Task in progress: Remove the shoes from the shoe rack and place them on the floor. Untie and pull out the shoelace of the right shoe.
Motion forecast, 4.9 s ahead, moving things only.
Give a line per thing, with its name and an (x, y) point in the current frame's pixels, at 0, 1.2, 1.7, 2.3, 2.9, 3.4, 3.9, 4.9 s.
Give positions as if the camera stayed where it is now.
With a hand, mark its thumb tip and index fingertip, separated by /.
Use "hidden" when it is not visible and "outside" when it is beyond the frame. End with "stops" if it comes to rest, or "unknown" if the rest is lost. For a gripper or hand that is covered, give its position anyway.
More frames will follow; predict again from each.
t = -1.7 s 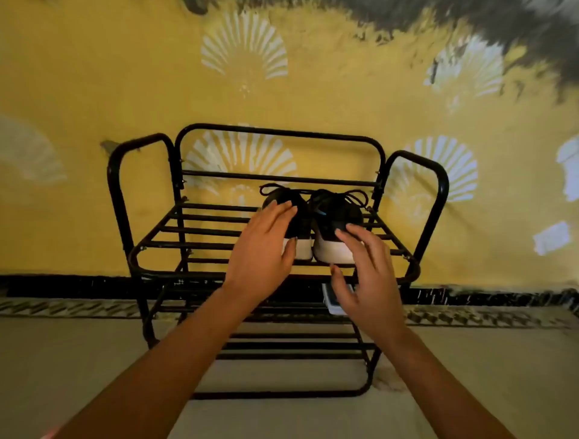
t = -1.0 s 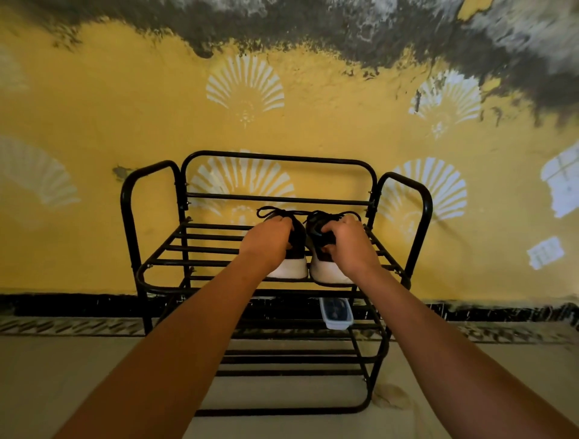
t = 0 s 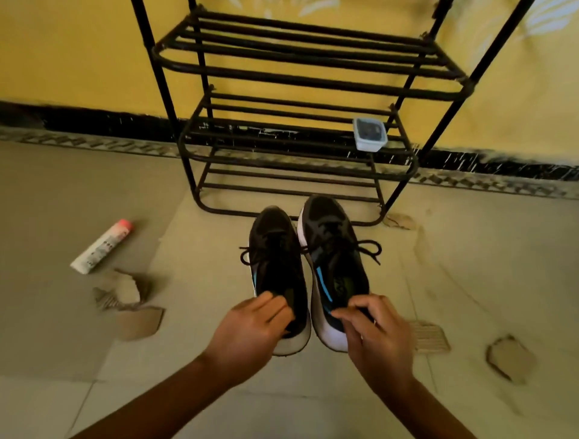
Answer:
black sneaker with white sole: (279, 274) (289, 285) stops
black sneaker with white sole: (335, 270) (325, 310) (325, 310) (325, 310) (325, 310) (325, 310) (324, 310) (321, 315)
black shoelace: (337, 246) (326, 291) (338, 295) (334, 292) (347, 298) (338, 295) (333, 297) (331, 299)
left hand: (280, 323)/(288, 319) (309, 303)/(310, 298) (326, 288)/(337, 279) (321, 289)/(326, 286) (310, 277)/(315, 282) (319, 275)/(320, 268) (324, 297)/(327, 281) (321, 295)/(317, 292)
right hand: (346, 302)/(340, 308) (341, 304)/(344, 296) (336, 313)/(352, 303) (334, 303)/(339, 294) (402, 303)/(397, 300) (353, 303)/(354, 307) (338, 320)/(342, 303) (336, 324)/(340, 310)

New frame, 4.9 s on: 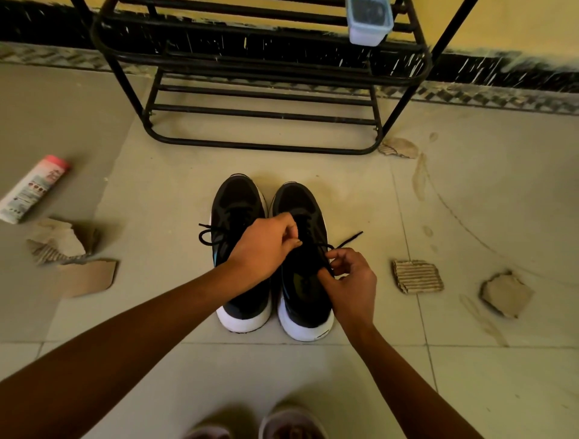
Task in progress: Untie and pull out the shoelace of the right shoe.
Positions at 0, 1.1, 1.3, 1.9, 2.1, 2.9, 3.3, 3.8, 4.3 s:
black shoelace: (313, 243) (311, 245) (312, 245) (310, 242) (308, 241) (291, 223) (300, 237) (303, 238) (304, 242)
left hand: (301, 239)/(296, 236) (290, 229)/(288, 235) (299, 230)/(301, 227) (292, 225)/(293, 227) (284, 208)/(290, 223) (242, 167)/(256, 173) (258, 239)/(260, 196) (305, 263)/(294, 245) (299, 260)/(295, 245)
right hand: (319, 269)/(324, 254) (322, 270)/(325, 255) (324, 270)/(326, 256) (326, 271)/(328, 259) (326, 271)/(328, 259) (326, 270)/(327, 260) (321, 264)/(328, 241) (326, 249)/(319, 241) (315, 252)/(315, 253)

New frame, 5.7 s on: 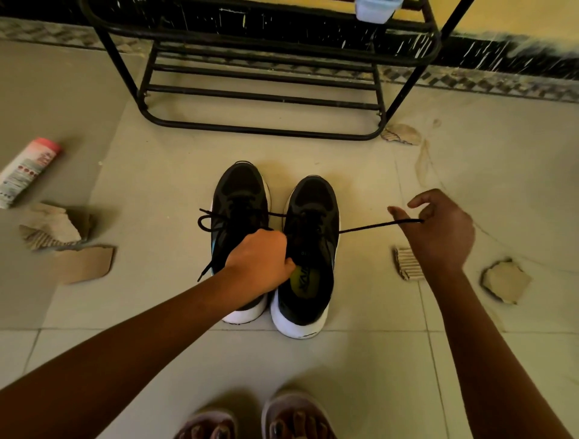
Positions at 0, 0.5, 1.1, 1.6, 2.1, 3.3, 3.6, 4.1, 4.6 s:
black shoelace: (331, 231) (313, 233) (313, 232) (310, 232) (307, 228) (276, 210) (302, 227) (301, 224) (326, 230)
left hand: (289, 252)/(277, 260) (300, 230)/(301, 227) (303, 232)/(299, 231) (298, 225)/(296, 227) (300, 219)/(298, 217) (184, 154)/(193, 117) (305, 245)/(296, 227) (298, 255)/(294, 223) (288, 254)/(285, 253)
right hand: (391, 208)/(407, 206) (311, 271)/(328, 253) (323, 268)/(326, 255) (322, 266)/(324, 255) (323, 266)/(325, 255) (323, 265)/(327, 253) (316, 241)/(314, 231) (320, 225)/(313, 231) (370, 223)/(365, 202)

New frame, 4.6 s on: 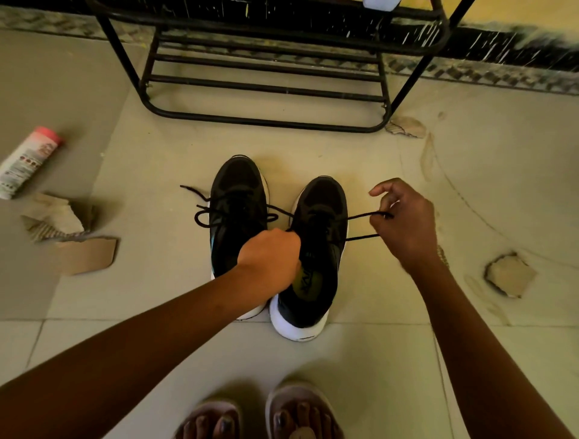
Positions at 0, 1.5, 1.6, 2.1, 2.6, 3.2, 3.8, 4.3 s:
black shoelace: (331, 222) (319, 225) (317, 225) (317, 225) (317, 225) (337, 221) (349, 228) (351, 232)
left hand: (292, 246)/(289, 245) (308, 221)/(306, 222) (304, 219)/(301, 222) (311, 259)/(296, 238) (301, 253)/(293, 240) (299, 253)/(291, 244) (296, 254)/(290, 246) (298, 255)/(290, 249)
right hand: (376, 216)/(371, 194) (322, 265)/(332, 247) (321, 265)/(331, 248) (325, 236)/(320, 232) (331, 221)/(327, 221) (363, 200)/(360, 207) (416, 190)/(407, 208) (393, 212)/(405, 209)

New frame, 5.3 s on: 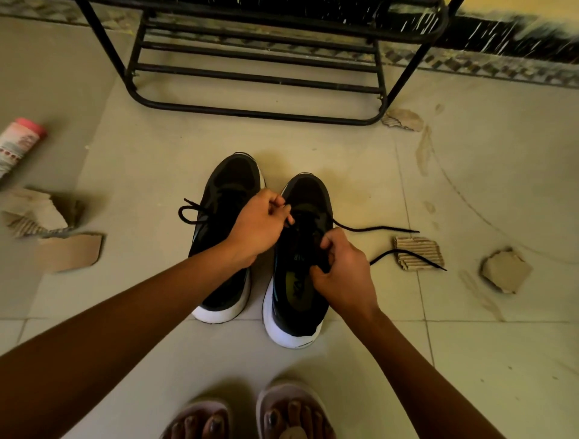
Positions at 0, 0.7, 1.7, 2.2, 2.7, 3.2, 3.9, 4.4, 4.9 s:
black shoelace: (306, 223) (292, 211) (305, 225) (307, 221) (302, 221) (316, 206) (306, 221) (309, 220) (318, 219)
left hand: (287, 204)/(289, 207) (247, 162)/(248, 157) (286, 241)/(288, 238) (306, 243)/(287, 233) (292, 240)/(276, 246) (286, 242)/(270, 256) (288, 243)/(271, 254) (285, 240)/(268, 253) (282, 236)/(264, 248)
right hand: (313, 265)/(322, 251) (311, 264)/(320, 250) (311, 224)/(308, 221) (315, 226)/(314, 216) (309, 230)/(309, 217) (339, 210)/(335, 203) (314, 224)/(316, 212) (318, 220)/(319, 206) (335, 197)/(340, 206)

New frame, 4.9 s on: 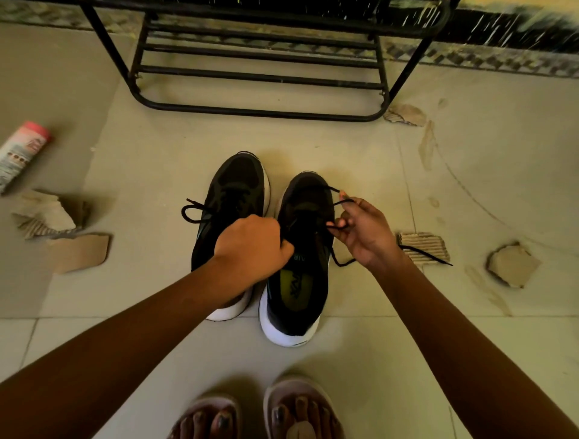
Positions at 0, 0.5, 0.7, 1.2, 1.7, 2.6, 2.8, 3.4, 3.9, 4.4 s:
black shoelace: (322, 215) (338, 222) (344, 223) (345, 234) (339, 231) (324, 231) (323, 230) (291, 217) (286, 207) (274, 204)
left hand: (286, 232)/(268, 245) (286, 234)/(268, 244) (284, 234)/(264, 246) (285, 238)/(266, 251) (299, 228)/(262, 253) (280, 208)/(284, 208) (287, 205)/(289, 207) (251, 165)/(268, 141) (235, 126)/(236, 123) (195, 85)/(191, 77)
right hand: (338, 193)/(343, 202) (381, 171)/(370, 193) (367, 169)/(391, 187) (419, 159)/(394, 197) (368, 240)/(359, 213) (305, 264)/(315, 254) stops

